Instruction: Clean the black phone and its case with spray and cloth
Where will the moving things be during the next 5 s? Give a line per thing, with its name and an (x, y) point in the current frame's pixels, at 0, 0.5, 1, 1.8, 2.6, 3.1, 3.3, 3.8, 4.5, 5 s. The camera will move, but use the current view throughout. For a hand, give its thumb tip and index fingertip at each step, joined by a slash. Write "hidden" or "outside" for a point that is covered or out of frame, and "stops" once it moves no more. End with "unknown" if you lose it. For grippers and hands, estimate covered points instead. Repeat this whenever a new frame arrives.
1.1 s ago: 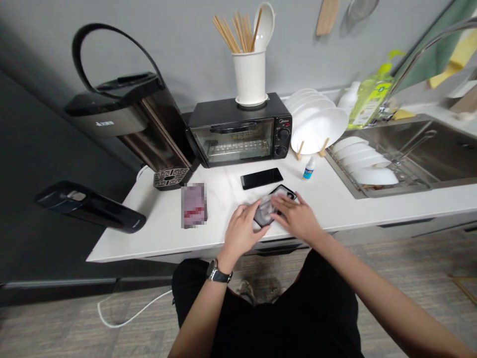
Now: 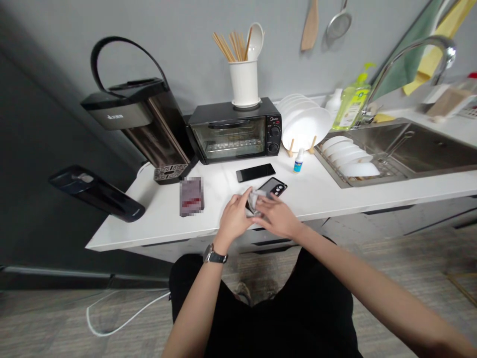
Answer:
light gray cleaning cloth: (256, 201) (266, 181) (253, 201) (253, 205) (261, 193) (270, 182) (256, 203) (254, 205) (268, 182) (253, 204)
right hand: (257, 213)/(256, 201) (259, 205)/(260, 195) (254, 208)/(255, 197) (258, 214)/(257, 201) (258, 210)/(258, 198) (266, 204)/(267, 197) (263, 207)/(264, 199) (255, 217)/(254, 202) (262, 200)/(262, 190) (257, 212)/(253, 197)

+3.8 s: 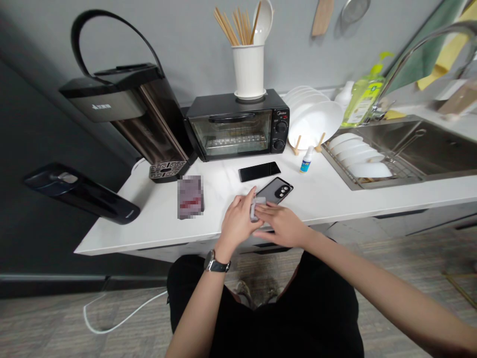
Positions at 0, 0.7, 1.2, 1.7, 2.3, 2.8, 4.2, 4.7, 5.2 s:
black translucent phone case: (272, 195) (267, 201) (273, 193) (272, 192) (270, 195) (263, 201) (265, 197) (272, 191) (263, 198)
light gray cleaning cloth: (258, 208) (273, 183) (258, 207) (262, 202) (258, 206) (272, 183) (274, 186) (261, 197) (272, 183)
right hand: (259, 221)/(258, 205) (267, 203)/(266, 191) (261, 216)/(257, 199) (258, 219)/(257, 201) (258, 226)/(255, 204) (260, 213)/(260, 194) (268, 211)/(266, 198) (259, 217)/(257, 198) (258, 207)/(260, 191)

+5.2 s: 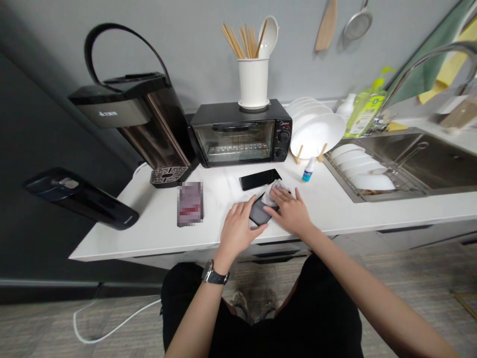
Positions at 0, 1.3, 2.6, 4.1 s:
black translucent phone case: (265, 209) (275, 203) (271, 208) (268, 208)
light gray cleaning cloth: (274, 194) (263, 212) (288, 195) (273, 197)
left hand: (263, 225)/(257, 197) (263, 226)/(257, 197) (264, 228)/(260, 198) (259, 222)/(260, 216)
right hand: (260, 219)/(262, 202) (263, 227)/(261, 210) (279, 221)/(275, 209) (283, 212)/(274, 207)

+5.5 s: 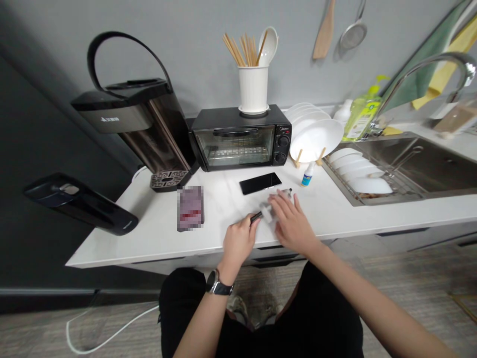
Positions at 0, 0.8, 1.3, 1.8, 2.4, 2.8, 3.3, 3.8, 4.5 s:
black translucent phone case: (262, 213) (267, 209) (273, 206) (273, 205) (272, 205) (262, 211) (269, 208) stops
light gray cleaning cloth: (273, 207) (283, 200) (250, 223) (239, 225) (240, 223) (264, 199) (281, 194) (271, 202) (280, 197)
left hand: (252, 223)/(254, 221) (257, 221)/(255, 220) (248, 228)/(252, 231) unknown
right hand: (279, 226)/(267, 201) (288, 189)/(276, 187) (249, 223)/(248, 214) (237, 225)/(237, 219) (235, 229)/(233, 219) (265, 196)/(259, 199) (281, 187)/(276, 194) (272, 199)/(268, 198) (277, 195)/(275, 196)

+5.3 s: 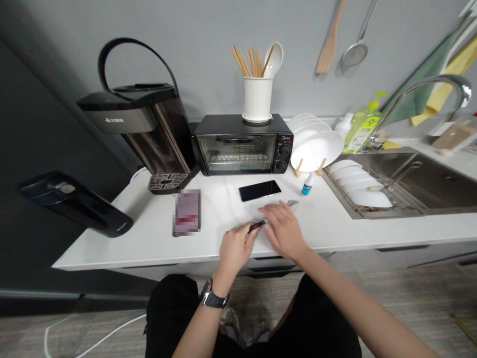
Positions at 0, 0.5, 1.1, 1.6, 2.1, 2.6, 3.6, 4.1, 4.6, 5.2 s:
black translucent phone case: (262, 222) (276, 209) (254, 224) (264, 217) (266, 217) (265, 219) (261, 218) (279, 212) stops
light gray cleaning cloth: (270, 217) (253, 224) hidden hidden (278, 202) (274, 207) (258, 214) (276, 214) (268, 210) (271, 214)
right hand: (263, 225)/(257, 212) (252, 210)/(245, 201) (257, 211)/(252, 211) (277, 195)/(274, 204) (279, 195)/(275, 204) (276, 199)/(274, 207) (261, 213)/(257, 208) (245, 227)/(239, 218) (238, 227)/(232, 218) (239, 227)/(241, 230)

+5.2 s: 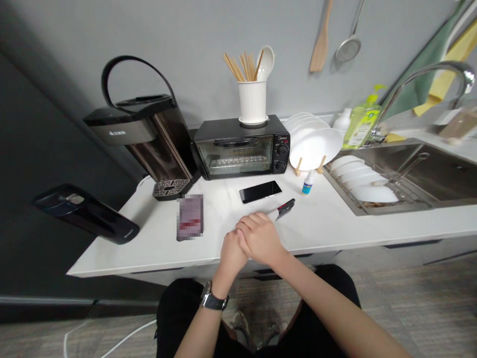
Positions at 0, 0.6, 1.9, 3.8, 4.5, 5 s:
black translucent phone case: (279, 212) (278, 210) (276, 211) (266, 213) (265, 224) hidden
light gray cleaning cloth: (272, 215) (269, 213) (270, 209) (269, 192) (256, 213) (259, 212)
left hand: (248, 234)/(252, 239) (248, 232)/(251, 238) (247, 231)/(250, 237) (277, 215)/(277, 217) (273, 220)/(276, 221) (271, 222)/(276, 224)
right hand: (241, 229)/(243, 232) (237, 232)/(239, 229) (236, 228)/(230, 218) (274, 195)/(264, 198) (261, 208)/(257, 211) (256, 204)/(261, 207)

